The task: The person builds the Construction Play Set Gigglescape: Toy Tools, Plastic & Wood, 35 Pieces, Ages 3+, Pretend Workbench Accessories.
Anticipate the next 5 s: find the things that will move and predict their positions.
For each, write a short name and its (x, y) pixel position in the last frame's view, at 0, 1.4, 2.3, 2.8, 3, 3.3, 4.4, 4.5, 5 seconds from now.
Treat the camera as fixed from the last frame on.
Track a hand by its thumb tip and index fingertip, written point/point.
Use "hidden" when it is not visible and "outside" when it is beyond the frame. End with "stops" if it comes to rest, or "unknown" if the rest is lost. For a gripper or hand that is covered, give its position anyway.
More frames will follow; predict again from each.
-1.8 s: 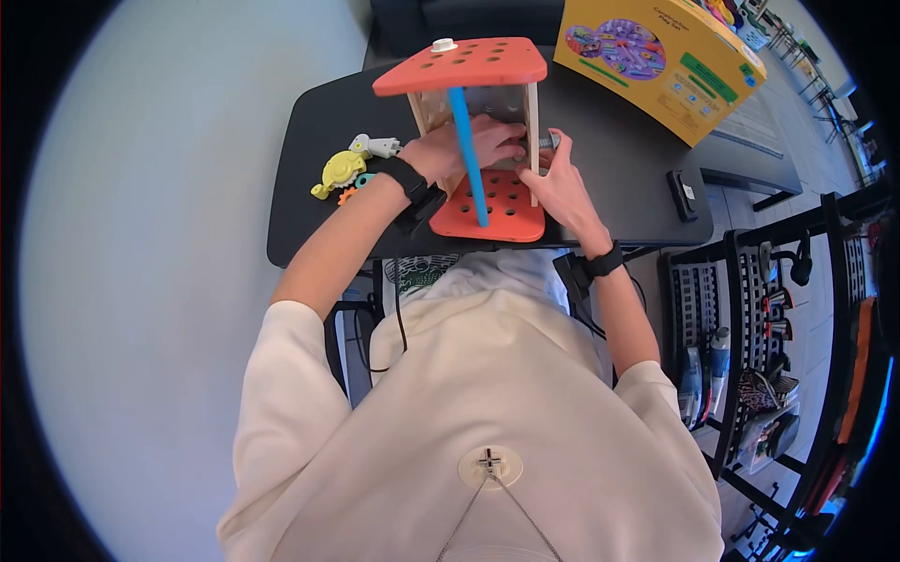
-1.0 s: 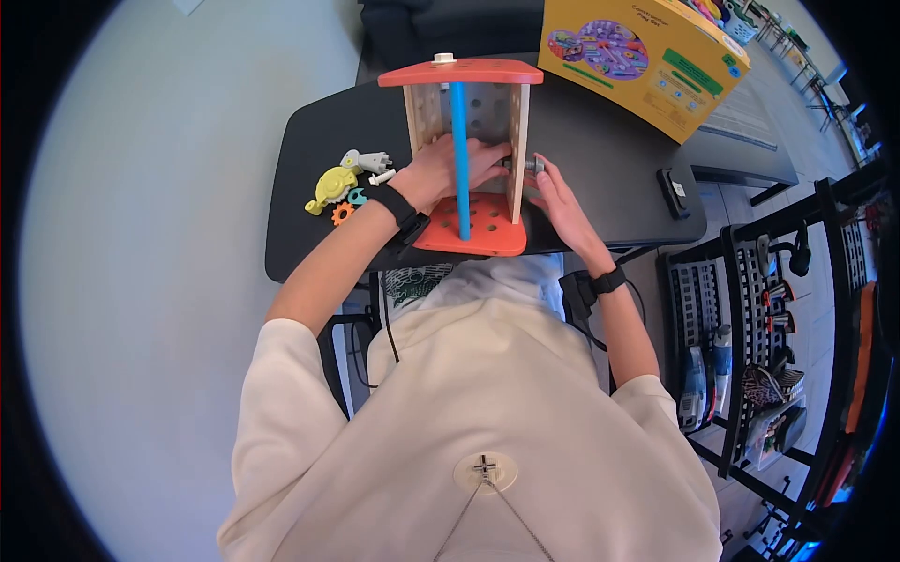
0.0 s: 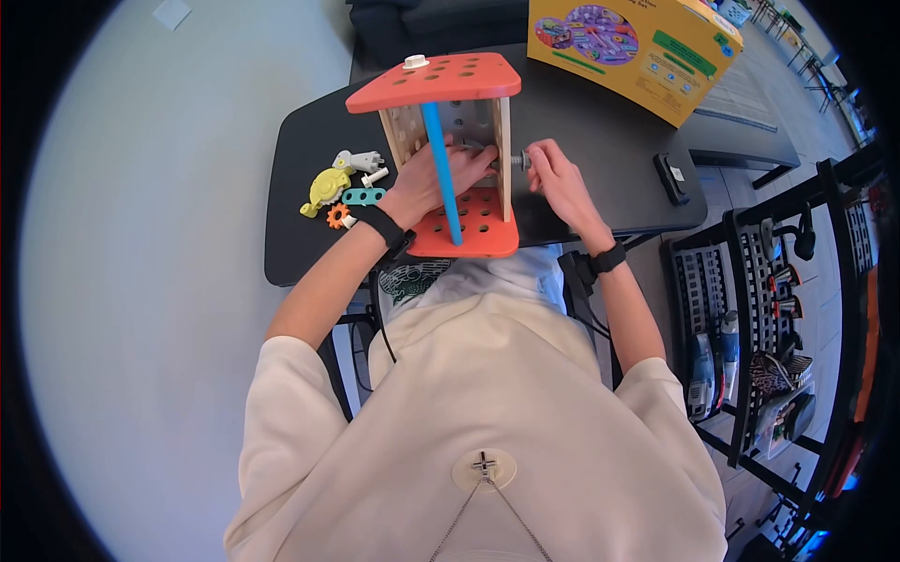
right hand: (531, 148)/(528, 154) (522, 145)/(520, 163) (528, 153)/(520, 154) (525, 149)/(520, 152) (515, 154)/(514, 162) (529, 151)/(519, 151) (519, 147)/(515, 158) (517, 148)/(514, 162) (518, 139)/(517, 170)

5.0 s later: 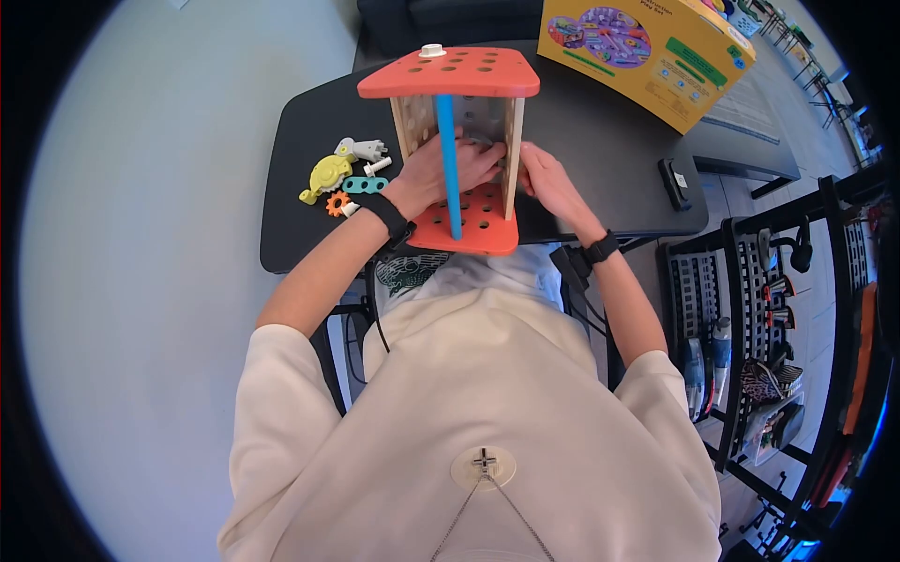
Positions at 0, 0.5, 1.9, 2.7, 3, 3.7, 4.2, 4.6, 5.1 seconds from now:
wooden toy workbench with red ends: (457, 142) (457, 140) (456, 139) (471, 99) (479, 106) (461, 140) (450, 138) stops
gray toy bolt: hidden hidden hidden (541, 116) (537, 125) hidden hidden (487, 169) (487, 169)
white toy bolt: (349, 209) (349, 209) (349, 209) (349, 209) (349, 209) (349, 209) (349, 209) (353, 207) (391, 233)
left hand: (493, 161)/(488, 147) (489, 162)/(488, 144) (488, 161)/(486, 142) (459, 139)/(476, 99) (401, 182)/(409, 148) (389, 218)/(382, 182) (348, 221)/(334, 203) (352, 219)/(342, 203) (391, 246)/(390, 246)
right hand: (526, 134)/(524, 166) (517, 134)/(515, 154) (514, 139)/(508, 144) (493, 141)/(530, 74) (518, 148)/(529, 73) (494, 182)/(469, 138) (477, 186)/(463, 139) (494, 188)/(482, 167) (401, 258)/(382, 226)

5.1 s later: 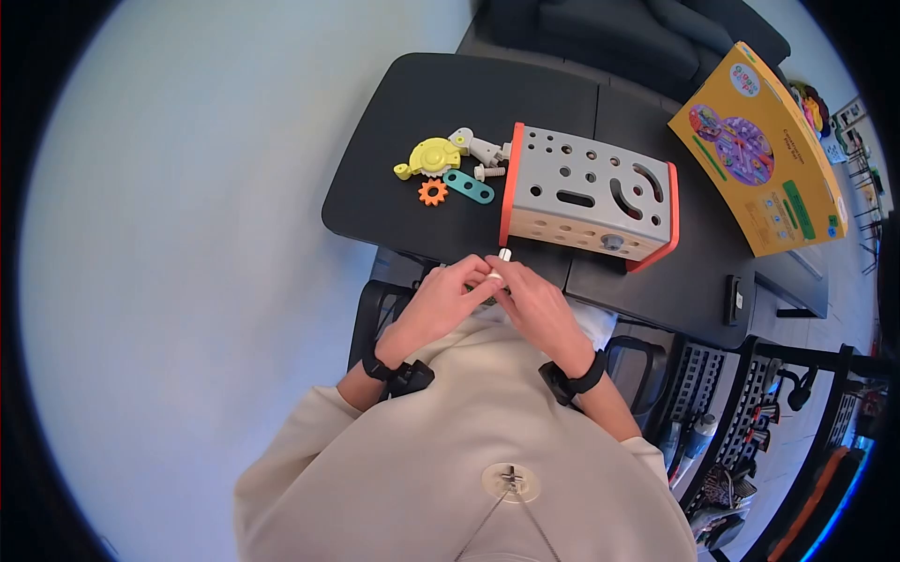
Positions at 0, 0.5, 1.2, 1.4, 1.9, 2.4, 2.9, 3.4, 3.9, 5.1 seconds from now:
white toy bolt: (501, 264) (525, 272) (535, 278) (549, 271) (561, 260) (563, 249) (562, 246) stops
orange toy gear: (433, 192) (435, 192) (528, 247) (553, 246) (569, 241) (571, 240) (570, 237) (572, 232) stops
left hand: (494, 277)/(488, 271) (446, 202)/(422, 182) (516, 260)/(516, 225) (532, 258)/(543, 227) (549, 253)/(560, 226) (552, 251)/(564, 225) (556, 251)/(559, 223) (556, 245)/(561, 221) (554, 240)/(561, 217) (478, 173)/(469, 163)
right hand: (495, 288)/(491, 251) (523, 289)/(514, 259) (526, 298)/(537, 268) (543, 285)/(553, 259) (556, 267)/(566, 243) (563, 253)/(587, 214) (563, 250)/(592, 203) (567, 242)/(591, 204) (568, 240)/(590, 205) (635, 248)/(637, 234)

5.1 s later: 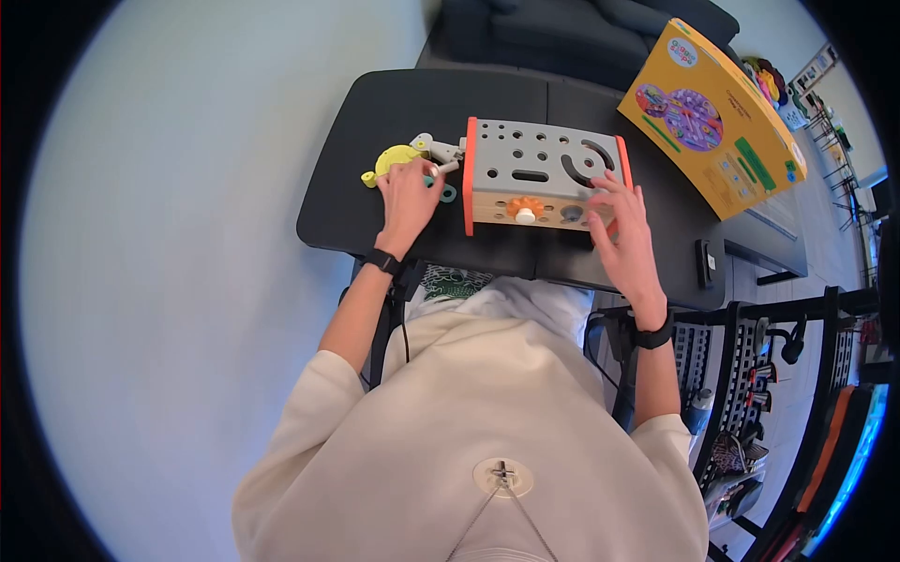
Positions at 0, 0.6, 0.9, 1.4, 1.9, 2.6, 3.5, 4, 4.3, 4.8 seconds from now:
white toy bolt: (444, 169) (613, 155) (620, 164) (616, 174) (612, 184) (612, 159) (615, 175) (616, 176) (605, 170) (608, 175)
left hand: (439, 172)/(430, 164) (633, 160)/(603, 149) (646, 173)/(606, 160) (627, 170)/(609, 156) (632, 181)/(610, 153) (624, 183)/(623, 156) (616, 193)/(633, 133) (621, 186)/(632, 132) (621, 191)/(617, 153) (615, 197)/(611, 160)
right hand: (592, 212)/(592, 199) (654, 154)/(650, 155) (648, 153)/(645, 157) (642, 164)/(631, 157) (632, 160)/(621, 154) (622, 165)/(630, 159) (620, 169)/(626, 167) (633, 176)/(627, 160) (617, 170)/(629, 168) (619, 168)/(618, 158)

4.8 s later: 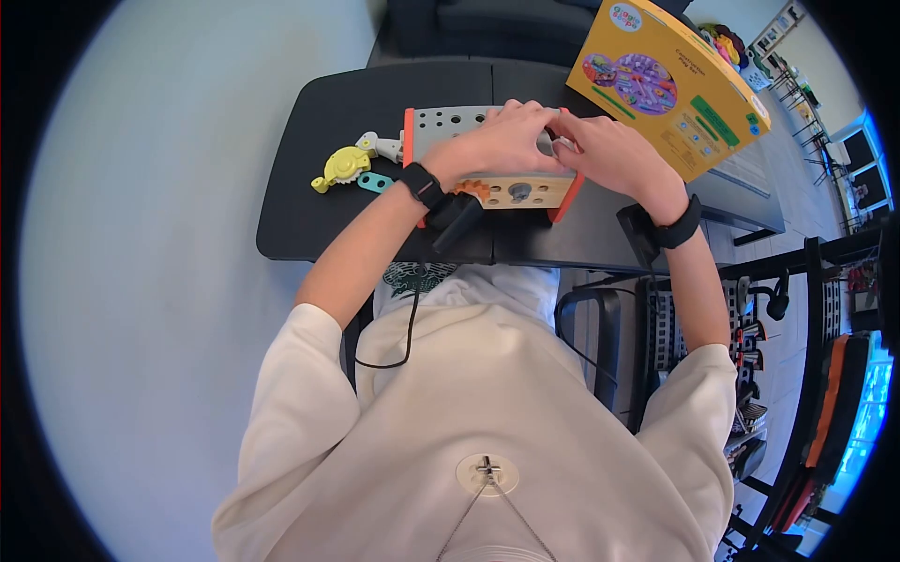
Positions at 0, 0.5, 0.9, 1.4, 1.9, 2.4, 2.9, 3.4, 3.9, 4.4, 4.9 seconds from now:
left hand: (562, 168)/(555, 132) (555, 157)/(551, 134) (567, 160)/(556, 100) (558, 165)/(562, 103) (555, 160)/(565, 95) (559, 171)/(565, 94) (539, 157)/(559, 91) (541, 163)/(556, 96) (538, 156)/(562, 93) (538, 174)/(560, 105) (508, 146)/(511, 97)
right hand: (561, 138)/(561, 129) (562, 137)/(570, 127) (553, 131)/(581, 147) (557, 142)/(567, 137) (553, 141)/(571, 139) (558, 150)/(559, 138) (563, 155)/(566, 137) (562, 149)/(581, 148) (573, 159)/(580, 149) (554, 151)/(578, 166) (547, 148)/(575, 166)

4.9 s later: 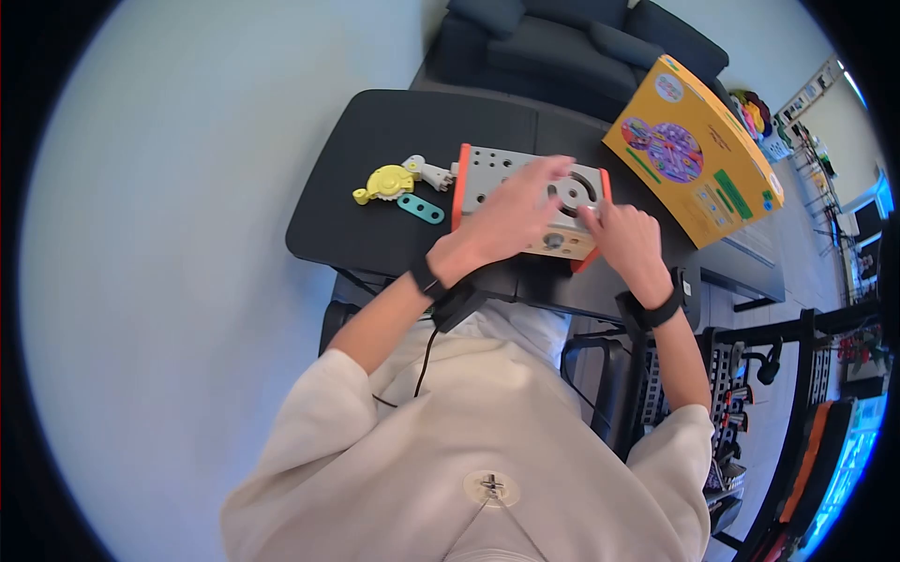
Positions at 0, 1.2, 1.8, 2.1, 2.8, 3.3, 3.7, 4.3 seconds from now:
teal three-hole strip: (420, 208) (398, 210) (483, 198) stops
yellow toy circular saw with gray arm: (394, 181) (394, 181) (394, 181) (394, 181) (394, 178) (410, 163) (405, 119) (495, 89)
left hand: (556, 199)/(566, 156) (393, 220)/(383, 204) (459, 200)/(470, 175) (444, 182)/(449, 145) (389, 198)/(368, 165) (396, 178)/(387, 158) (384, 126)/(374, 110) (465, 95)/(473, 58)
right hand: (585, 205)/(606, 224) (519, 243)/(533, 251) (505, 216)/(511, 192) (501, 214)/(510, 193) (503, 215)/(511, 194) (530, 193)/(538, 168) (556, 164)/(560, 149) (519, 110)/(525, 58)

